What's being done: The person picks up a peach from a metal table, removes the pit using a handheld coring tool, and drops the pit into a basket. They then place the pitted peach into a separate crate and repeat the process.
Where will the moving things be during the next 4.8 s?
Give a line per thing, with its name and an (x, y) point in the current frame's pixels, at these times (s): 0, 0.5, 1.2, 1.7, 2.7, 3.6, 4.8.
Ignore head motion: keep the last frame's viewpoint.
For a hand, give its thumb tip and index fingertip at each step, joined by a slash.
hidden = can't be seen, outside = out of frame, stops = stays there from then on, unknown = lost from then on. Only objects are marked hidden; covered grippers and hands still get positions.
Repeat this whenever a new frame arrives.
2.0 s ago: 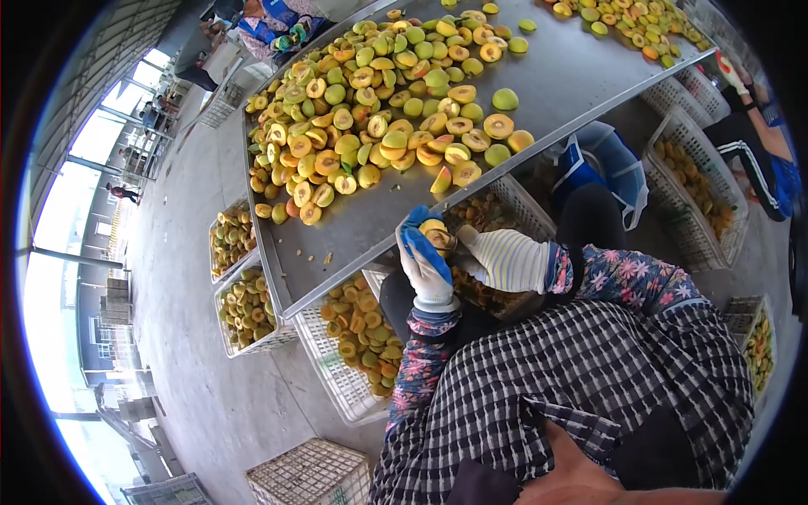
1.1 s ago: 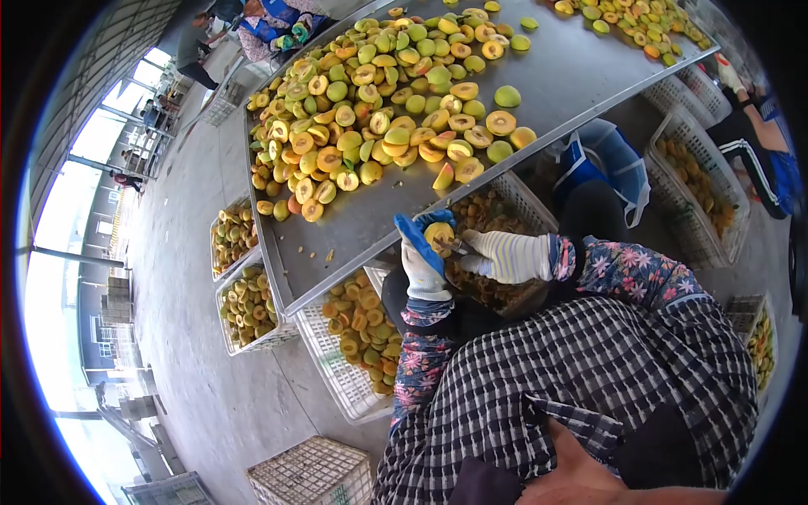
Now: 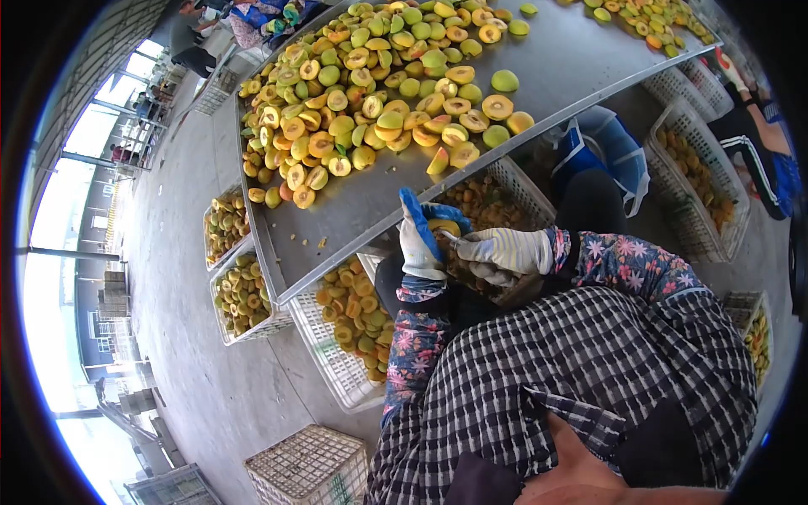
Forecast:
metal coring tool: (454, 240) (462, 235) (464, 235) (473, 236) (467, 239) (505, 190) (457, 198)
yellow-green peach half: (443, 230) (447, 222) (456, 217) (458, 219) (449, 220) hidden hidden
orange peach half: (438, 162) (438, 162) (438, 162) (438, 162) (438, 162) (438, 162) (441, 207)
left hand: (401, 194)/(445, 214) (406, 191)/(450, 207) (418, 186)/(457, 198) (419, 184)/(449, 200) (402, 200)/(441, 202) (412, 185)/(393, 172) (398, 202)/(417, 180)
right hand: (456, 249)/(465, 266) (465, 246)/(466, 242) (469, 233)/(479, 258) (481, 232)/(484, 256) (476, 258)/(476, 259) (513, 207)/(507, 205) (474, 215)/(472, 195)

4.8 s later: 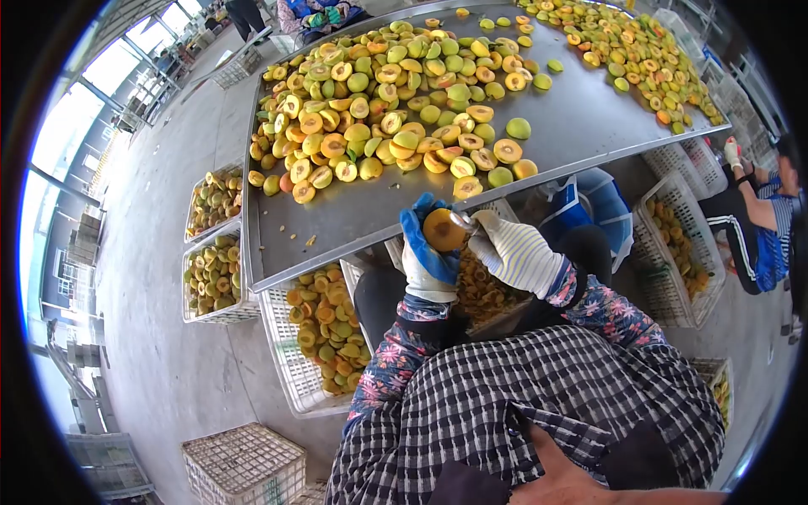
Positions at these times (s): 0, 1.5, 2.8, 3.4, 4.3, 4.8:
metal coring tool: (465, 223) (452, 255) (458, 262) (464, 257) (485, 275) (488, 280)
orange peach half: (443, 230) (437, 243) (450, 243) (455, 242) hidden hidden
left hand: (408, 215)/(429, 199) (401, 215)/(437, 221) (423, 205)/(453, 224) (423, 204)/(453, 221) (317, 264)/(318, 258) (479, 183)/(454, 179)
right hand: (477, 242)/(479, 223) (464, 270)/(466, 252) (458, 269)/(455, 273) (462, 276)/(462, 283) (497, 289)/(489, 272) (501, 294)/(497, 273)

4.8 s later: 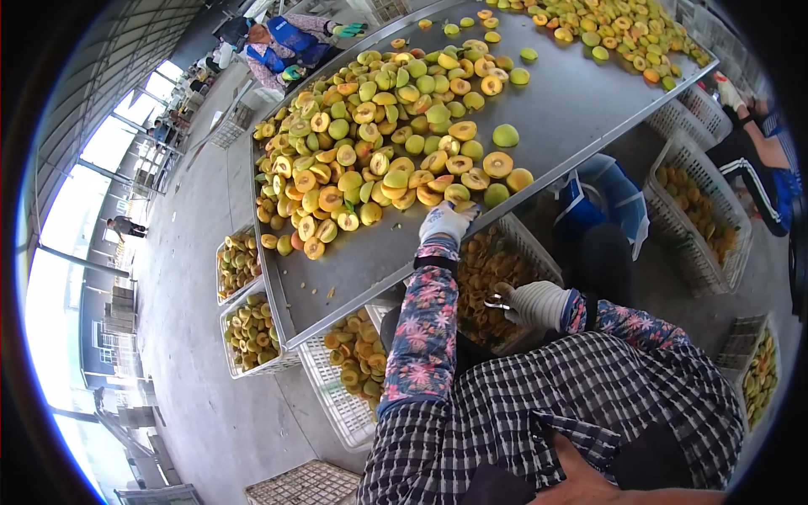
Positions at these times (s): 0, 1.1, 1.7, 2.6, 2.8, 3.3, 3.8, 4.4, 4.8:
metal coring tool: (499, 303) (439, 275) (452, 280) (458, 276) (464, 279) (454, 285) (446, 281) (451, 285) (454, 291)
yellow peach half: (465, 208) (418, 280) (437, 285) (427, 271) (440, 270) (431, 277) (429, 276) (436, 283) (443, 283)
left hand: (473, 207)/(450, 207) (409, 270)/(419, 252) (402, 267)/(441, 265) (412, 264)/(423, 253) (422, 262)/(430, 250) (409, 259)/(434, 256) (392, 268)/(425, 256) (401, 260)/(439, 258) (411, 258)/(444, 263)
right hand: (513, 314)/(507, 293) (457, 290)/(457, 273) (472, 298)/(469, 281) (458, 289)/(453, 286) (465, 290)/(462, 284) (464, 299)/(451, 278) (447, 299)/(447, 288) (460, 308)/(459, 300) (458, 308)/(465, 313)

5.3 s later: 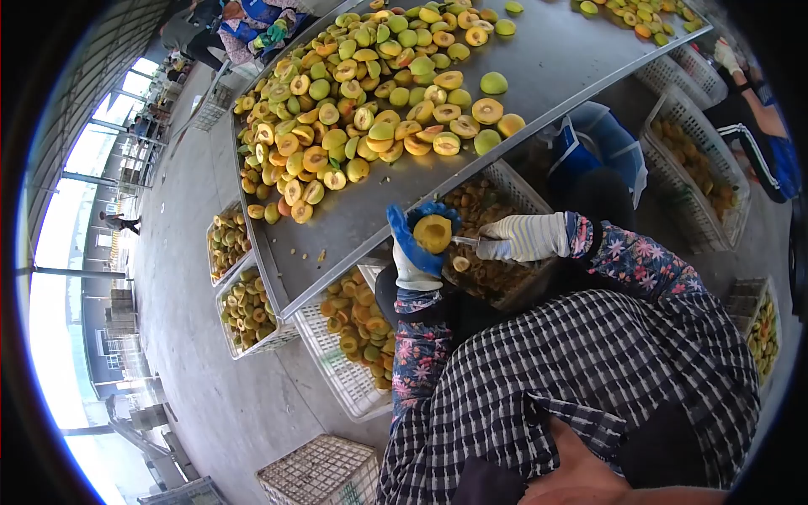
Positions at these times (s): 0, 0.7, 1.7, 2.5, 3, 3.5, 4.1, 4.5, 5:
metal coring tool: (468, 241) (489, 198) (442, 212) (447, 212) (456, 185) (445, 216) (452, 229) (449, 234) (450, 236)
yellow-green peach half: (447, 143) (447, 143) (420, 210) (417, 212) (437, 205) (429, 218) (432, 223) (434, 225) (440, 230)
left hand: (391, 210)/(426, 208) (434, 154)/(427, 128) (377, 206)/(406, 186) (375, 201)/(404, 188) (416, 206)/(420, 171) (389, 206)/(411, 196) (405, 213)/(426, 200) (394, 213)/(424, 204) (406, 206)/(436, 216)
right hand: (480, 256)/(492, 255) (498, 213)/(503, 203) (459, 231)/(459, 209) (460, 235)/(455, 221) (454, 212)/(451, 190) (461, 233)/(466, 213) (459, 243)/(467, 227) (457, 250)/(462, 233) (454, 244)/(471, 267)

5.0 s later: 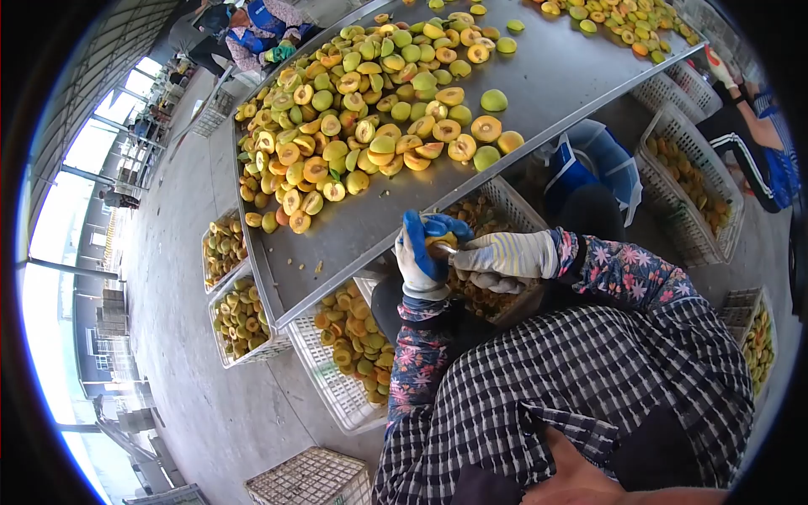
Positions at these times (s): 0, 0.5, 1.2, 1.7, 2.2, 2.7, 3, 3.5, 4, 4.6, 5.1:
metal coring tool: (449, 250) (467, 252) (501, 266) (498, 269) (454, 213) (449, 228) (446, 228) (446, 232) (447, 241) stops
yellow-green peach half: (439, 244) (422, 240) hidden hidden hidden hidden hidden hidden hidden hidden hidden
yellow-orange peach half: (462, 148) (462, 148) (462, 148) (457, 159) (421, 210) (430, 221) (428, 221) (427, 223) (428, 227) stops
left hand: (408, 219)/(437, 230) (389, 215)/(420, 218) (457, 150)/(450, 132) (460, 163)/(442, 147) (374, 203)/(408, 181) (396, 212)/(417, 197) (391, 216)/(411, 197) (404, 220)/(412, 199) (401, 225)/(414, 207) (400, 225)/(416, 207) (397, 218)/(420, 211)
right hand: (454, 257)/(470, 280) (487, 267)/(496, 271) (522, 280)/(499, 266) (516, 276)/(511, 268) (471, 234)/(473, 213) (463, 243)/(469, 230) (458, 247)/(462, 232) (460, 258)/(462, 238) (457, 258)/(456, 263) (456, 257)/(453, 250) (462, 264)/(452, 256)

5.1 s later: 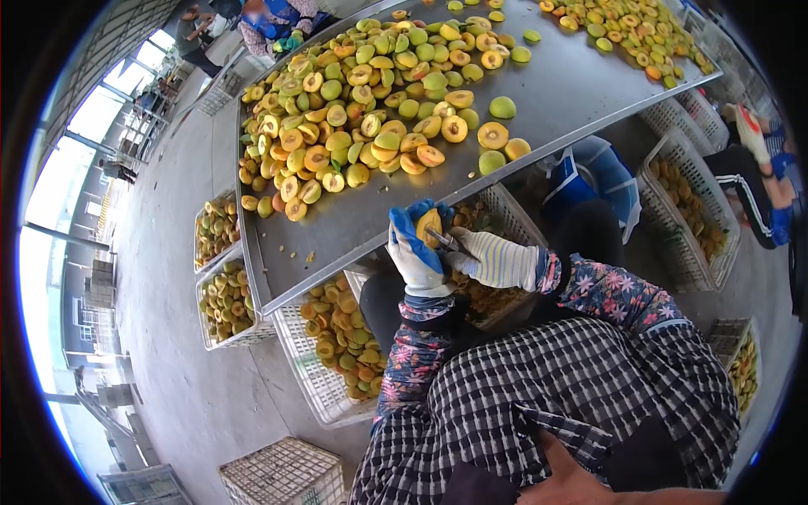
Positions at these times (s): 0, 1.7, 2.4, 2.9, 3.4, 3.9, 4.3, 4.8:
metal coring tool: (446, 241) (502, 241) (508, 220) (496, 225) (462, 201) (446, 233) (454, 244) (453, 241)
large orange peach half: (492, 135) (492, 135) (501, 131) (448, 161) (440, 213) (431, 232) (437, 239) (436, 237)
green peach half: (492, 163) (492, 163) (492, 163) (443, 188) stops
left hand: (399, 212)/(423, 207) (350, 270)/(352, 267) (509, 135)/(496, 112) (460, 161)/(439, 143) (397, 207)/(422, 197) (391, 221)/(408, 206) (402, 225)/(418, 211) (434, 225)/(428, 211)
right hand: (458, 265)/(449, 256) (515, 261)/(522, 245) (520, 244)/(514, 241) (505, 246)/(500, 238) (466, 223)/(458, 209) (458, 254)/(464, 239) (465, 259)/(465, 246) (460, 264)/(460, 260)

